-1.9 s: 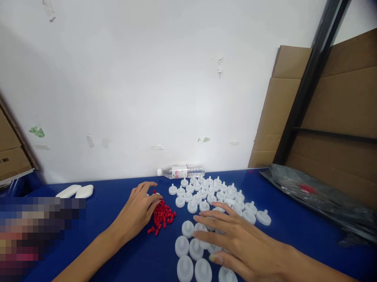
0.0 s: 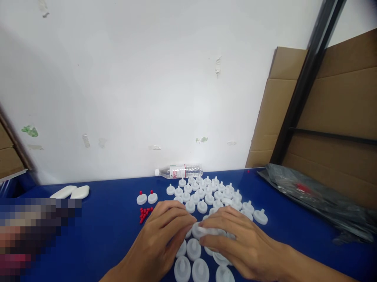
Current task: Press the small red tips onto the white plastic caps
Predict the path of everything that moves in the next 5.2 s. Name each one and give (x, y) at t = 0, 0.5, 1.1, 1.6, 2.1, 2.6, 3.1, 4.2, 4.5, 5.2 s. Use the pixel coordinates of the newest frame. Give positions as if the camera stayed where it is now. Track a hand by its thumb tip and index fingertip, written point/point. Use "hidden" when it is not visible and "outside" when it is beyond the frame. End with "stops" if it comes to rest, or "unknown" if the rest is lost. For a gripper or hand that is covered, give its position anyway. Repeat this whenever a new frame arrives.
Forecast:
white plastic cap: (209, 232) (209, 232) (210, 230) (213, 239) (212, 243) (147, 188) (130, 200) stops
white plastic cap: (196, 230) (196, 230) (196, 230) (196, 230) (196, 230) (196, 230) (196, 230) (202, 226) (213, 239) (214, 243)
small red tip: hidden hidden hidden (197, 236) (197, 240) (150, 207) (129, 192) (128, 194) stops
left hand: (186, 226)/(199, 224) (191, 232)/(201, 230) (190, 231)/(202, 231) (193, 236)/(204, 238) (193, 240)/(205, 243) (144, 184)/(143, 186) (129, 191)/(125, 198) (143, 195)/(145, 198) (164, 207)/(169, 208) (193, 240)/(201, 240)
right hand: (220, 241)/(202, 241) (214, 242)/(202, 240) (217, 241)/(210, 237) (220, 251)/(214, 251) (225, 255)/(211, 256) (213, 240)/(197, 229) (210, 249)/(194, 238) (207, 253)/(199, 229) (212, 254)/(206, 245) (211, 255)/(201, 253)

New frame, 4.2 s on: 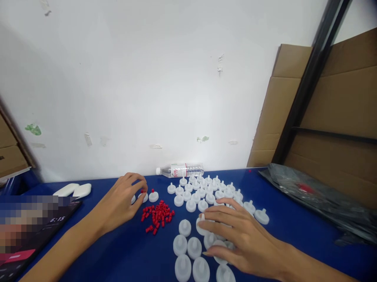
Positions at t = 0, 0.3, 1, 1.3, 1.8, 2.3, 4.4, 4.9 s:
white plastic cap: (203, 225) (213, 238) (215, 242) (216, 242) (214, 236) (213, 237) hidden hidden
small red tip: hidden hidden (198, 239) (199, 240) hidden hidden (201, 260) hidden
left hand: (145, 194)/(147, 196) (165, 205)/(170, 206) (194, 238)/(202, 238) (196, 238)/(201, 239) (193, 233)/(200, 236) (191, 231)/(199, 231) (201, 256)/(203, 265) (200, 255)/(201, 269)
right hand: (208, 252)/(200, 228) (212, 253)/(207, 243) (212, 254)/(201, 251) (215, 246)/(202, 250) (224, 239)/(209, 244) (222, 250)/(212, 248) unknown

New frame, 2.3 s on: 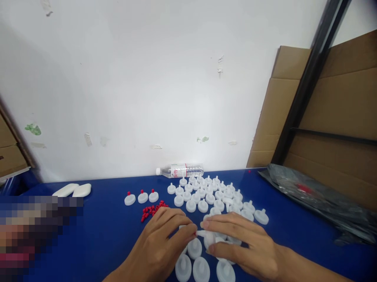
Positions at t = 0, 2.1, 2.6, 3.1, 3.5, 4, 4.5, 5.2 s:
white plastic cap: (213, 237) hidden hidden hidden (172, 202) (128, 200) hidden hidden
left hand: (191, 231)/(199, 231) (200, 256)/(203, 265) (199, 255)/(201, 269) (192, 252)/(202, 249) (157, 204)/(170, 200) (137, 191)/(133, 199) (137, 200)/(136, 206) (147, 207)/(141, 213)

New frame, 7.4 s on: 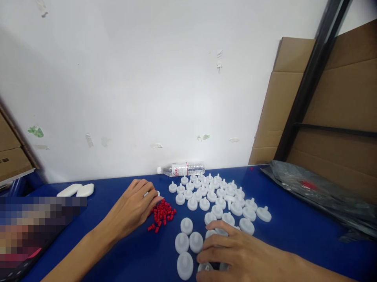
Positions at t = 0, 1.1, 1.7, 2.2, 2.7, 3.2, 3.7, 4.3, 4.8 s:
white plastic cap: (206, 271) (206, 267) (209, 260) (214, 254) (214, 254) (216, 252) (217, 245) (205, 234) (202, 237)
left hand: (159, 196)/(156, 199) (166, 203)/(166, 206) (179, 220)/(180, 223) (192, 243)/(193, 243) (194, 240)/(197, 242) (199, 247)/(203, 248) (191, 245)/(203, 241) (189, 247)/(200, 247) (194, 252)/(205, 254)
right hand: outside/(200, 281) (209, 279)/(195, 279) (211, 275)/(195, 257) (214, 263)/(194, 253) (214, 262)/(197, 259) (213, 261)/(198, 264) (219, 252)/(202, 253) (219, 249)/(205, 227) (214, 277)/(200, 239)

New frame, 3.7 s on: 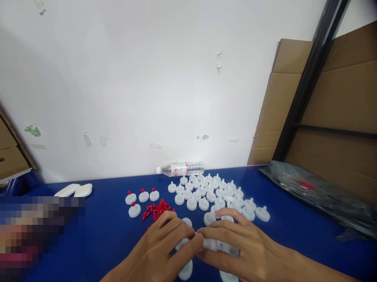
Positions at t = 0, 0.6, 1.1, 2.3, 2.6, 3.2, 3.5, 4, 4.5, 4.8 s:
white plastic cap: (217, 245) (206, 234) (202, 237) (203, 244) (203, 242) (204, 243) (204, 244) (204, 247) stops
left hand: (191, 245)/(203, 241) (189, 247)/(200, 247) (194, 253)/(205, 254) (201, 255)/(210, 261) (206, 262)/(210, 260) (211, 271)/(210, 259) unknown
right hand: (219, 252)/(202, 253) (220, 249)/(205, 227) (214, 277)/(200, 239) (215, 275)/(199, 246) (212, 279)/(198, 246) outside/(200, 248) outside/(199, 248) outside/(200, 253) outside/(201, 255) outside/(201, 256)

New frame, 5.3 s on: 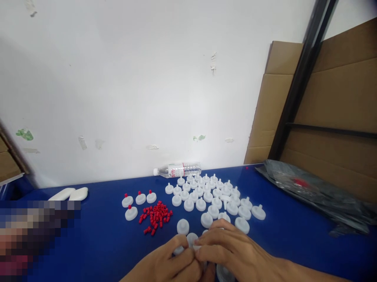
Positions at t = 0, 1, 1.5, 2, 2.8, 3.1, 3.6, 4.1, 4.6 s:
white plastic cap: (199, 250) (202, 248) (204, 253) (204, 252) (148, 192) (123, 188) (121, 195) (119, 203) (116, 211)
small red tip: hidden hidden hidden hidden (150, 188) (126, 180) (122, 188) (118, 196) (114, 204)
left hand: (198, 260)/(208, 264) (198, 256)/(211, 257) (206, 265)/(212, 251) (201, 262)/(211, 257) (150, 192)/(153, 190) (127, 184)/(125, 185) (117, 199)/(118, 201) (153, 210)/(149, 220) (158, 225)/(152, 233)
right hand: outside/(194, 257) (208, 273)/(197, 248) outside/(203, 269) outside/(200, 270) (205, 257)/(197, 252) (209, 261)/(202, 263) (207, 262)/(194, 259) (202, 267)/(186, 250) (202, 267)/(186, 249)

